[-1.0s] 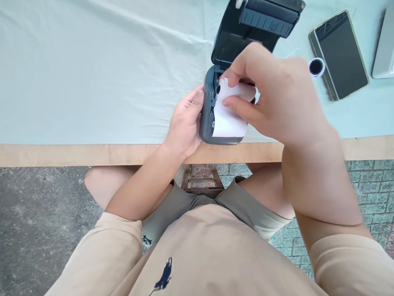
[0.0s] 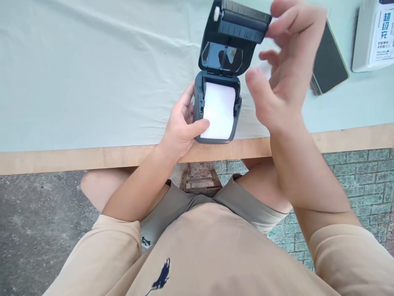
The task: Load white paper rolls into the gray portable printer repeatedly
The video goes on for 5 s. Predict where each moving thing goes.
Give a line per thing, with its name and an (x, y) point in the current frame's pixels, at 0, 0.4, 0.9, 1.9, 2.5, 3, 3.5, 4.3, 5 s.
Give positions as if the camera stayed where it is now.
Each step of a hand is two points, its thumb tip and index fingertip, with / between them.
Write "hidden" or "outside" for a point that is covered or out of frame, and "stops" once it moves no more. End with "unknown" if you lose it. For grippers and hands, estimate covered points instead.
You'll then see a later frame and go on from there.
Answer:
gray portable printer: (217, 102) (214, 103) (212, 102) (217, 104) (210, 98) (211, 98) (213, 99) (214, 103) (214, 106)
white paper roll with small core: (219, 103) (216, 124) (215, 125) (217, 109) (270, 102) stops
white paper roll with large black core: (286, 70) (286, 70) (286, 70) (286, 70) (286, 70) (285, 71) (261, 84) (217, 105) (219, 108)
left hand: (216, 123)/(206, 83) (215, 110)/(208, 88) (185, 84)/(204, 84) (193, 89)/(208, 87) (183, 85)/(198, 84) (185, 85)/(198, 88) (188, 85)/(202, 84) (190, 87)/(203, 83) (211, 119)/(197, 81)
right hand: (250, 71)/(261, 45) (218, 96)/(223, 71) (219, 107)/(219, 57) (229, 102)/(222, 105) (269, 114)/(269, 100) (275, 87)/(280, 59) unknown

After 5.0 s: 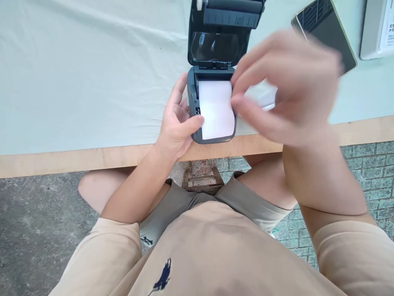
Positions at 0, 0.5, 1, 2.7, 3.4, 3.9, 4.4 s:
white paper roll with small core: (265, 99) (265, 99) (265, 99) (265, 99) (288, 84) (216, 102) (215, 102)
white paper roll with large black core: (216, 103) (212, 123) (207, 129) (291, 48) stops
left hand: (208, 115)/(194, 75) (201, 110)/(196, 82) (188, 90)/(200, 84) (178, 80)/(193, 77) (183, 78)/(195, 71) (187, 81)/(201, 75) (186, 80)/(201, 76)
right hand: (231, 96)/(229, 103) (222, 72)/(210, 64) (206, 104)/(204, 72) (291, 63)/(310, 42) (267, 113)/(267, 75) (214, 105)/(208, 84) (246, 34)/(232, 34)

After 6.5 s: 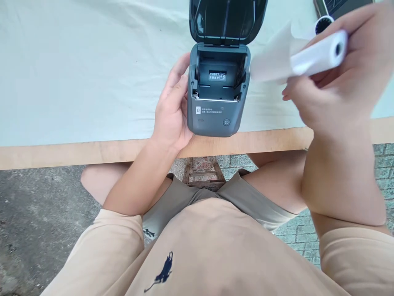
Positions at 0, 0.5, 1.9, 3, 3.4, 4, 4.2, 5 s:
gray portable printer: (218, 86) (217, 84) (217, 84) (221, 84) (225, 87) (222, 89) (222, 93) (212, 91)
white paper roll with small core: (314, 57) (272, 83) hidden (271, 85) stops
white paper roll with large black core: (322, 26) (322, 26) (226, 87) (221, 92) (225, 94) (219, 118) (219, 120) (210, 119)
left hand: (188, 70)/(193, 52) (202, 78)/(194, 45) (214, 89)/(197, 44) (205, 81)/(200, 41) (219, 104)/(203, 46) (204, 75)/(200, 45) (203, 77)/(209, 53) (187, 74)/(196, 43)
right hand: (284, 84)/(295, 54) (267, 103)/(275, 65) (233, 89)/(217, 61) (239, 95)/(238, 89) (289, 0)/outside (226, 79)/(225, 65) (223, 83)/(227, 67) (219, 81)/(214, 54)

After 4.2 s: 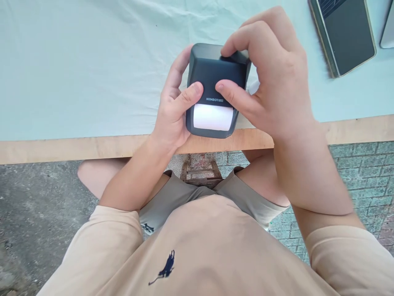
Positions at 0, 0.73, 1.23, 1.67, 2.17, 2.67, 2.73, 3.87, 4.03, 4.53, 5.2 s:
gray portable printer: (216, 90) (206, 89) (212, 90) (215, 88) (214, 88) (215, 87) (215, 87) (215, 89) (216, 88) (214, 88) (212, 86)
white paper roll with small core: (265, 84) (265, 84) (265, 84) (265, 84) (265, 84) (265, 84) (265, 84) (228, 89) (224, 139) (220, 90) (213, 109)
white paper roll with large black core: (213, 118) (205, 116) (209, 119) (216, 86) (219, 94) (327, 28) (305, 50) stops
left hand: (197, 75)/(203, 52) (182, 71)/(190, 41) (179, 69)/(182, 43) (185, 68)/(192, 47) (189, 72)/(197, 51) (185, 69)/(191, 50) (185, 69)/(191, 50) (186, 71)/(193, 49) (188, 75)/(192, 51) (187, 70)/(195, 49) (181, 66)/(187, 41)
right hand: (216, 81)/(220, 65) (212, 79)/(208, 52) (214, 110)/(208, 51) (256, 31)/(248, 38) (228, 91)/(229, 84) (303, 59)/(315, 37) (298, 65)/(311, 44) (225, 105)/(218, 82) (225, 129)/(212, 114) (220, 95)/(212, 83) (229, 75)/(225, 64)

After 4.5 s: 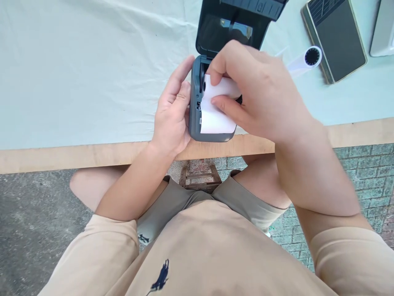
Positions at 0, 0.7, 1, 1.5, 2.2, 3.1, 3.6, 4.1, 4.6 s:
gray portable printer: (214, 95) (213, 94) (215, 96) (216, 93) (218, 97) (206, 86) (207, 88) (211, 89) (214, 92)
white paper roll with small core: (220, 97) (213, 115) (215, 121) (215, 118) (222, 102) (275, 87) (260, 99) stops
white paper roll with large black core: (303, 62) (303, 62) (303, 62) (303, 62) (303, 62) (303, 62) (296, 66) (259, 102) (216, 93)
left hand: (188, 78)/(196, 58) (182, 75)/(187, 51) (194, 83)/(196, 51) (183, 78)/(176, 47) (193, 83)/(200, 62) (174, 73)/(177, 56) (174, 75)/(177, 53) (183, 74)/(182, 50) (184, 77)/(188, 58)
right hand: (221, 102)/(213, 91) (231, 84)/(227, 73) (217, 101)/(229, 55) (220, 119)/(228, 36) (229, 95)/(218, 90) (258, 103)/(264, 86) (286, 91)/(304, 49) (252, 112)/(247, 60) (218, 97)/(214, 90)

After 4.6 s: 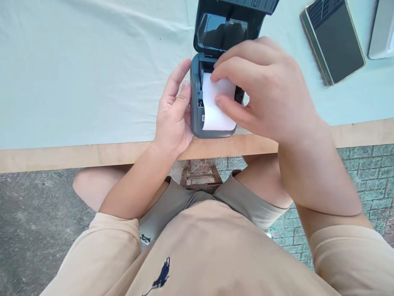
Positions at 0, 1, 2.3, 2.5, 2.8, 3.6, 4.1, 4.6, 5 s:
gray portable printer: (215, 93) (219, 97) (222, 97) (219, 95) (224, 98) (220, 94) (222, 94) (220, 91) (223, 96)
white paper roll with small core: (261, 100) (261, 100) (261, 100) (261, 100) (261, 100) (261, 100) (274, 96) (274, 96) (228, 97)
white paper roll with large black core: (219, 94) (218, 116) (225, 96) (222, 95) (227, 104) (296, 75) (302, 73) (310, 70) (319, 66)
left hand: (187, 79)/(191, 61) (210, 110)/(199, 69) (190, 86)/(194, 66) (192, 84)/(194, 66) (199, 85)/(202, 68) (193, 80)/(195, 60) (195, 80)/(196, 64) (195, 78)/(198, 62) (198, 81)/(203, 65)
right hand: (220, 98)/(216, 92) (253, 60)/(240, 51) (309, 21)/(282, 54) (247, 66)/(242, 75) (235, 96)/(225, 91) (295, 87)/(307, 70) (275, 106)/(280, 85) (268, 108)/(273, 89) (238, 97)/(221, 74)

